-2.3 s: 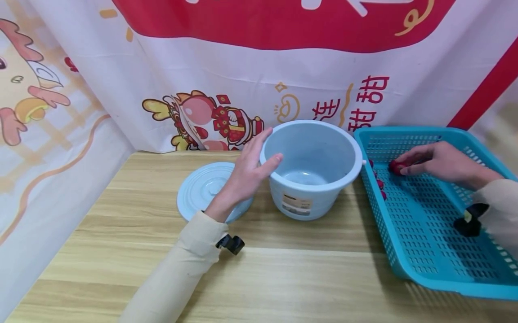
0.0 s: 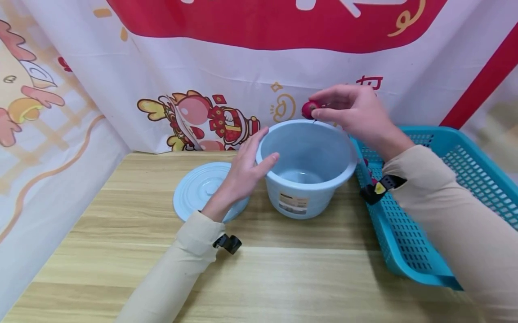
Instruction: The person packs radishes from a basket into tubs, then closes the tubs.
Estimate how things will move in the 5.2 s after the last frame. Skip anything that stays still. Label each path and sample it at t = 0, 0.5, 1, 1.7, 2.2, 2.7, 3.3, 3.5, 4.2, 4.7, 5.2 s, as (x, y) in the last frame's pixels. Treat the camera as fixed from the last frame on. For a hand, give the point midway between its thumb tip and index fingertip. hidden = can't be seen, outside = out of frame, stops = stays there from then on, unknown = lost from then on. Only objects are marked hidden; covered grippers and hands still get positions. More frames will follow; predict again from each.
red radish: (309, 109) (297, 123) (296, 130) (296, 135) (297, 137) (297, 137) (284, 173) stops
right hand: (307, 105) (294, 118) (293, 128) (292, 134) stops

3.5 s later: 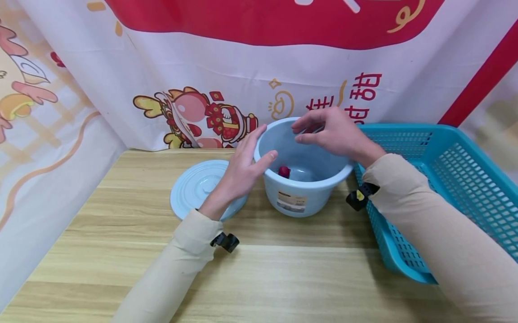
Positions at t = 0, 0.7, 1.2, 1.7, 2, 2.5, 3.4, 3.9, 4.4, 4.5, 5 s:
red radish: hidden hidden (388, 162) (388, 162) (388, 162) (388, 162) (383, 169) (386, 155) (383, 132) (381, 126) (365, 112)

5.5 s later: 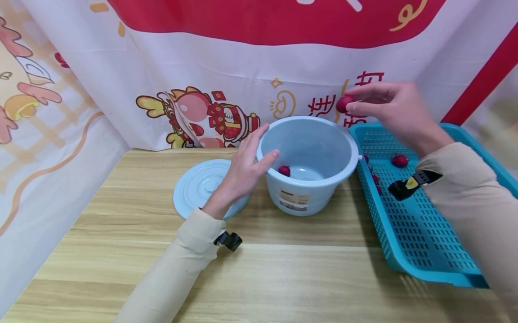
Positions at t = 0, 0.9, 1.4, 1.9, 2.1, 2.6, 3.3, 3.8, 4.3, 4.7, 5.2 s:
red radish: (345, 104) (304, 119) (299, 131) (298, 136) (298, 138) (298, 139) (298, 140) (299, 141) (299, 142) (294, 166) hidden
right hand: (343, 100) (301, 114) (295, 128) (295, 135) (295, 136) (295, 138) stops

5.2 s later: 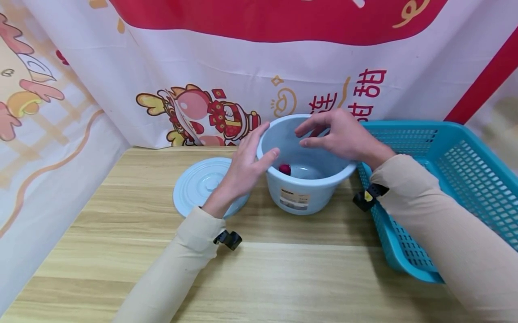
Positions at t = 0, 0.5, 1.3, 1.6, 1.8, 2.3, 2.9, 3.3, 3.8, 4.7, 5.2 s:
red radish: hidden hidden (402, 160) (402, 160) (402, 160) (402, 160) (400, 160) (394, 162) (392, 160) (388, 141) (384, 128)
right hand: (295, 139) (295, 135) (355, 109) (377, 121) (384, 130) (392, 144) (393, 154) (390, 158) (388, 160) (384, 138) (379, 122)

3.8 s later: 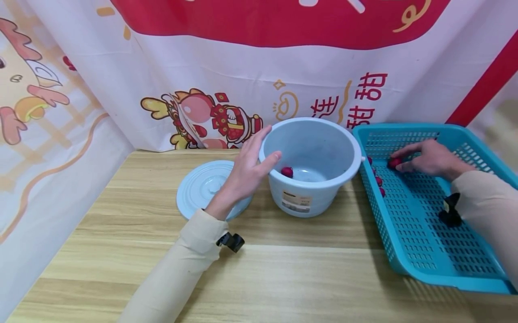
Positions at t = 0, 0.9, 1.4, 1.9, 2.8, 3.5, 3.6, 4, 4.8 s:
red radish: (394, 162) (390, 143) (386, 130) (375, 121) (337, 110) (303, 131) (302, 133) (301, 142) (301, 145)
right hand: (390, 162) (385, 140) (380, 125) (371, 115) (333, 106) (298, 127) (297, 131) (297, 141) (296, 145)

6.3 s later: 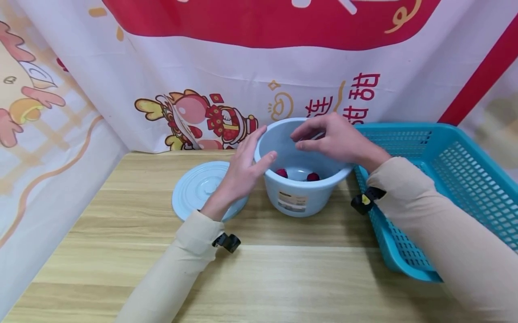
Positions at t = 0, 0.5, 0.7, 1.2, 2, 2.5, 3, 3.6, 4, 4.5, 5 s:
red radish: (373, 180) (373, 180) (373, 180) (373, 180) (373, 180) (373, 180) (373, 178) (383, 156) (383, 137) (370, 117) (336, 111)
right hand: (290, 142) (315, 114) (341, 110) (368, 137) (369, 173) (366, 176) (366, 175) (377, 152) (378, 132) (369, 112) (336, 107)

